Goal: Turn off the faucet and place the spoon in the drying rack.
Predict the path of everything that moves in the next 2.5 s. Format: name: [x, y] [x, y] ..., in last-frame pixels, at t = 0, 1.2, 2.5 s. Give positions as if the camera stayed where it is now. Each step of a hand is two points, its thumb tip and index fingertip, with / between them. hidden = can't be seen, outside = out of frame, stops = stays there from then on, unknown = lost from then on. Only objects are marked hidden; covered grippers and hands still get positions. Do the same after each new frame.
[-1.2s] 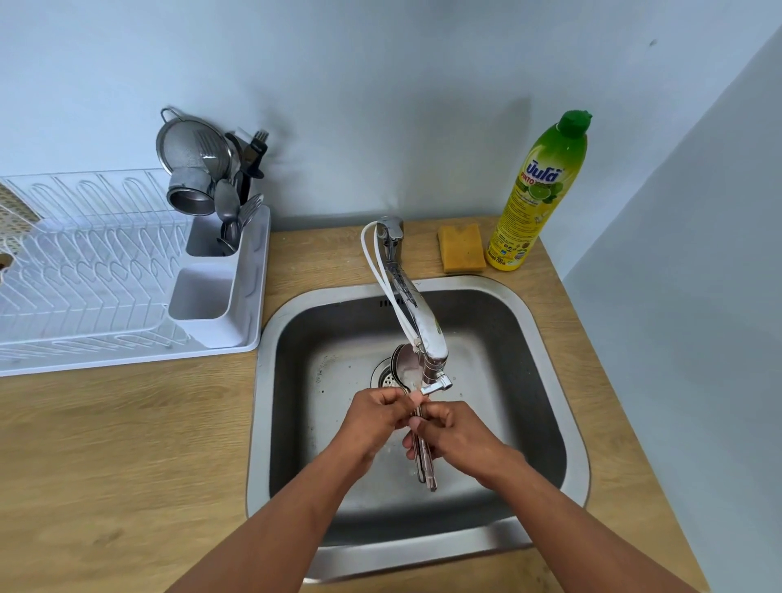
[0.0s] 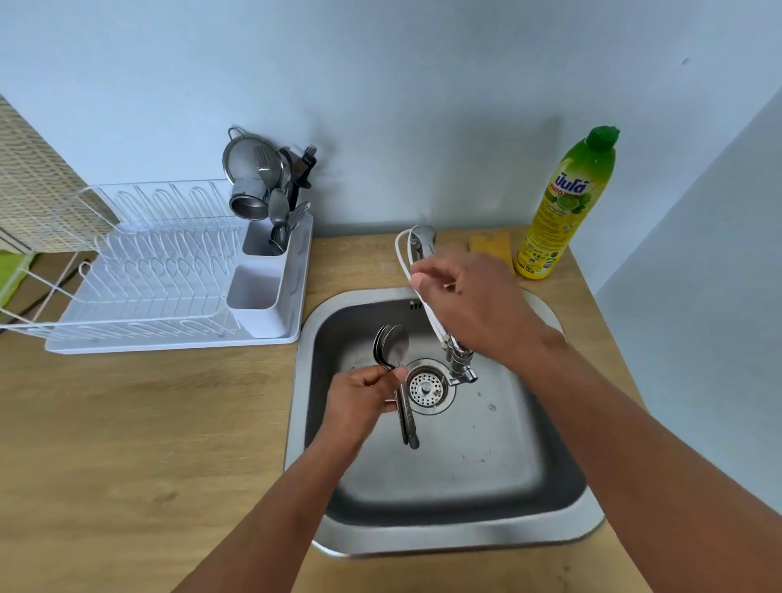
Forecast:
bunch of metal spoons: [398, 381] [343, 338] [244, 272]
left hand: [404, 372]/[409, 381] [340, 336]/[338, 338] [226, 283]/[232, 285]
right hand: [417, 275]/[412, 273] [336, 351]/[334, 366] [266, 279]/[269, 282]

